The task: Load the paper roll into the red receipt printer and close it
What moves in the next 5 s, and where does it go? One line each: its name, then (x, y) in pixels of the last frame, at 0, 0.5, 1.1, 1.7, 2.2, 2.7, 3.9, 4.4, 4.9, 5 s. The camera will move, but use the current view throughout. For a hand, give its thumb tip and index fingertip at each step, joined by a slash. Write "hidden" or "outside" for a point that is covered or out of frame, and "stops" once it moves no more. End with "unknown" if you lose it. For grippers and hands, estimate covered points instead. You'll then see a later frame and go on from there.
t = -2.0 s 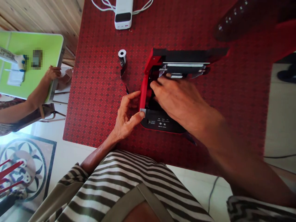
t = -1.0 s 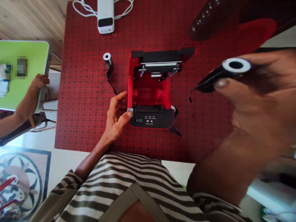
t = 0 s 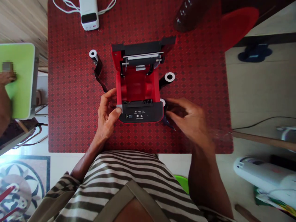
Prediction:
black paper roll with white ends: (163, 105) (188, 99) (131, 92) (132, 94) (129, 95) hidden hidden hidden (130, 81) (130, 81)
left hand: (119, 110)/(118, 91) (120, 110)/(118, 91) (123, 110)/(120, 92) (122, 110)/(119, 92) (116, 104)/(113, 86) (122, 70)/(118, 69) (122, 110)/(119, 90) stops
right hand: (165, 110)/(162, 101) (177, 105)/(176, 94) (140, 93)/(134, 97) (141, 91)/(130, 93) (141, 101)/(137, 106) (151, 110)/(142, 112) (157, 123)/(172, 105) (152, 125)/(167, 110) (167, 120)/(171, 105) (169, 106)/(164, 96)

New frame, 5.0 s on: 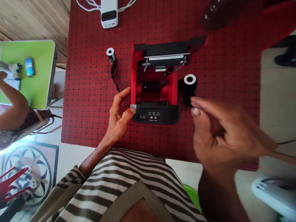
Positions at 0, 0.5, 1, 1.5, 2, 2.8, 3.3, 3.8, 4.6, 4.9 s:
black paper roll with white ends: (189, 84) (189, 84) (189, 84) (189, 84) (189, 84) (189, 84) (189, 84) (189, 84) (186, 80) (235, 67)
black paper roll with white ends: (153, 86) (153, 86) (149, 78) (150, 96) (153, 93) (197, 97) (190, 113) (186, 111) stops
right hand: (188, 111)/(185, 100) (165, 87)/(166, 91) (157, 82)/(158, 78) (159, 90)/(153, 104) (151, 92)/(149, 92) (183, 104)/(189, 96) (183, 117)/(181, 104) (186, 119)/(185, 105) (176, 88)/(177, 75) (212, 78)/(207, 64)

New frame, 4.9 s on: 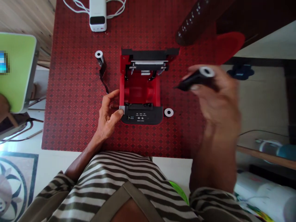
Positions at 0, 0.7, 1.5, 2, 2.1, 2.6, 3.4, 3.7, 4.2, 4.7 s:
red and black receipt printer: (141, 91) (143, 92) (143, 91) (142, 92) (142, 92) (143, 95) stops
black paper roll with white ends: (201, 76) (137, 94) (137, 97) (136, 99) (136, 98) hidden hidden hidden hidden hidden
left hand: (123, 110)/(120, 92) (125, 111)/(122, 93) (124, 111)/(122, 93) (123, 107)/(119, 88) (122, 97)/(119, 75) (125, 84)/(129, 87) (124, 102)/(123, 93) (124, 103)/(119, 88) (125, 109)/(120, 88) (125, 110)/(118, 88)
right hand: (186, 84)/(182, 72) (146, 94)/(136, 97) (149, 94)/(129, 94) (142, 102)/(134, 108) (143, 101)/(135, 108) (149, 114)/(135, 113) (154, 115)/(148, 99) (152, 118)/(147, 99) (176, 116)/(168, 107) (178, 112)/(173, 108)

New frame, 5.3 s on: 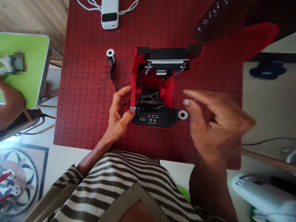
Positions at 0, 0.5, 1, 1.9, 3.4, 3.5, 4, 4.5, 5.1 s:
black paper roll with white ends: (150, 99) (150, 95) (150, 94) hidden (178, 88) stops
black paper roll with white ends: (183, 115) (183, 115) (183, 115) (183, 115) (242, 125) (239, 130) (183, 146) (189, 154) (189, 154)
left hand: (135, 112)/(130, 89) (136, 113)/(131, 90) (135, 112)/(131, 90) (134, 112)/(130, 89) (132, 109)/(127, 88) (133, 111)/(126, 87) (160, 147)/(161, 144) (161, 158)/(158, 158) (164, 162)/(160, 161)
right hand: (182, 101)/(174, 96) (148, 96)/(144, 97) (148, 96)/(146, 95) unknown

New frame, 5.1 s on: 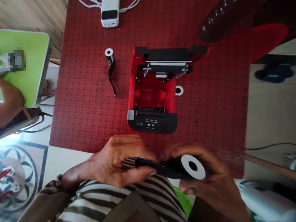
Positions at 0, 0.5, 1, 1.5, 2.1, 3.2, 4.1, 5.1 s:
black paper roll with white ends: (188, 166) (168, 130) (157, 109) (150, 97) (148, 101) stops
left hand: (160, 172)/(156, 171) (124, 117)/(122, 107) (136, 115)/(130, 93) (137, 115)/(132, 95) (136, 116)/(132, 94) (135, 114)/(130, 94) (134, 114)/(130, 94) (138, 108)/(143, 108)

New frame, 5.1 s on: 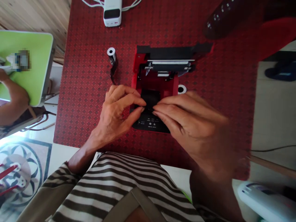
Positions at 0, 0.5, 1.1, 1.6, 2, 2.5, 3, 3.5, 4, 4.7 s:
red and black receipt printer: (156, 93) (157, 91) (157, 98) (156, 98) (156, 99) (156, 99) (156, 98) (156, 93) (154, 95) (154, 94)
left hand: (140, 107)/(144, 107) (173, 77)/(161, 63) (145, 119)/(148, 108) (147, 126)/(148, 110) (131, 117)/(126, 96) (132, 113)/(129, 92) (134, 112)/(134, 89) (129, 112)/(131, 92) (151, 143)/(131, 92) (154, 139)/(131, 92)
right hand: (159, 110)/(145, 114) (161, 120)/(144, 118) (160, 118)/(150, 115) (159, 119)/(160, 101) (183, 126)/(199, 110) (165, 134)/(163, 119) (162, 132)/(160, 122) (175, 133)/(174, 116) (152, 96)/(144, 97) (152, 96)/(145, 97)

